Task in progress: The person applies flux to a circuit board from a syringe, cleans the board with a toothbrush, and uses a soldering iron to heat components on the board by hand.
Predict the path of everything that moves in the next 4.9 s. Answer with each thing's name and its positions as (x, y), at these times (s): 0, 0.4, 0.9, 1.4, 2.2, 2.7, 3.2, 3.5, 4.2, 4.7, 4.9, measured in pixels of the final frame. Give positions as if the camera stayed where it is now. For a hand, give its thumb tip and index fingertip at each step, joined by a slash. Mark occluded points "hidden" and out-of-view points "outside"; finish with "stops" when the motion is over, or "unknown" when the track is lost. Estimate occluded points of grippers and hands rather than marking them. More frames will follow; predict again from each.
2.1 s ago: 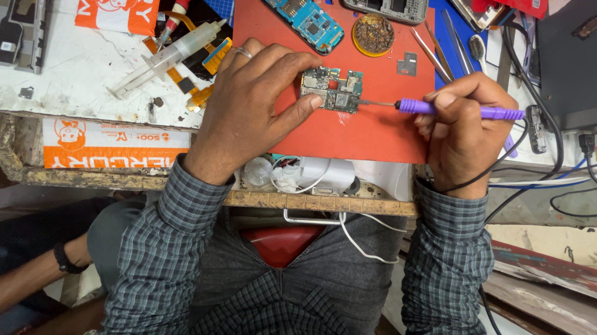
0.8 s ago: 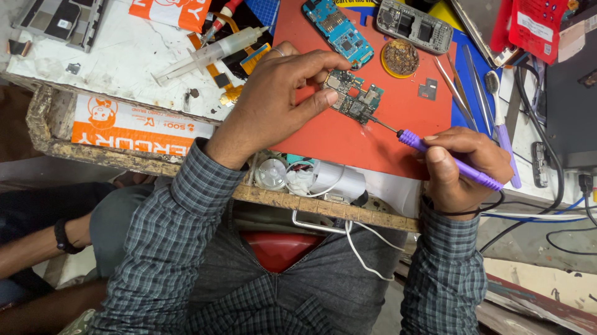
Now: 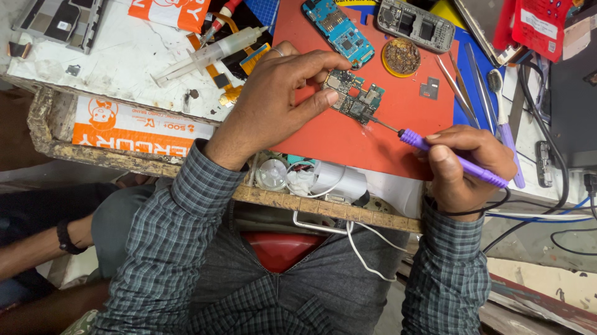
purple soldering iron: (440, 153) (440, 152) (444, 149) (477, 95) (441, 148) (439, 146) (438, 147) (437, 147) (456, 141) (462, 137) (463, 136)
left hand: (339, 100)/(344, 66) (339, 102)/(342, 67) (339, 99)/(343, 66) (341, 100)/(344, 63) (338, 99)/(345, 68) (335, 100)/(345, 68) (337, 100)/(345, 69) (336, 100)/(344, 68) (336, 98)/(337, 68) (220, 60)/(202, 43) (217, 76)/(199, 53)
right hand: (440, 144)/(438, 143) (439, 144)/(437, 144) (449, 151)/(449, 143) (482, 156)/(498, 100) (442, 144)/(439, 144) (439, 143)/(435, 144) (438, 140)/(436, 141) (436, 139)/(435, 142) (466, 139)/(463, 141) (477, 136)/(472, 137) (475, 134)/(468, 136)

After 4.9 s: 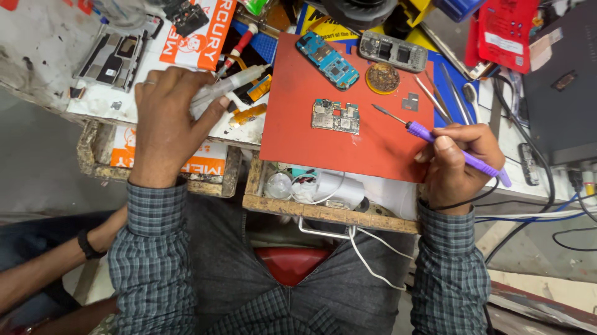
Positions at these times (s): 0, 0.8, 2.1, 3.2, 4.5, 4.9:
clear flux syringe: (220, 89) (294, 133) (310, 135) (193, 88) (198, 93) (198, 93)
left hand: (224, 100)/(210, 83) (297, 134)/(277, 129) (301, 126)/(278, 132) (191, 92)/(174, 89) (331, 131)/(327, 97) (332, 133)/(327, 99)
right hand: (446, 136)/(443, 140) (454, 136)/(449, 135) (454, 138)/(451, 136) (450, 129)/(442, 133) (439, 133)/(431, 136) (437, 133)/(430, 141)

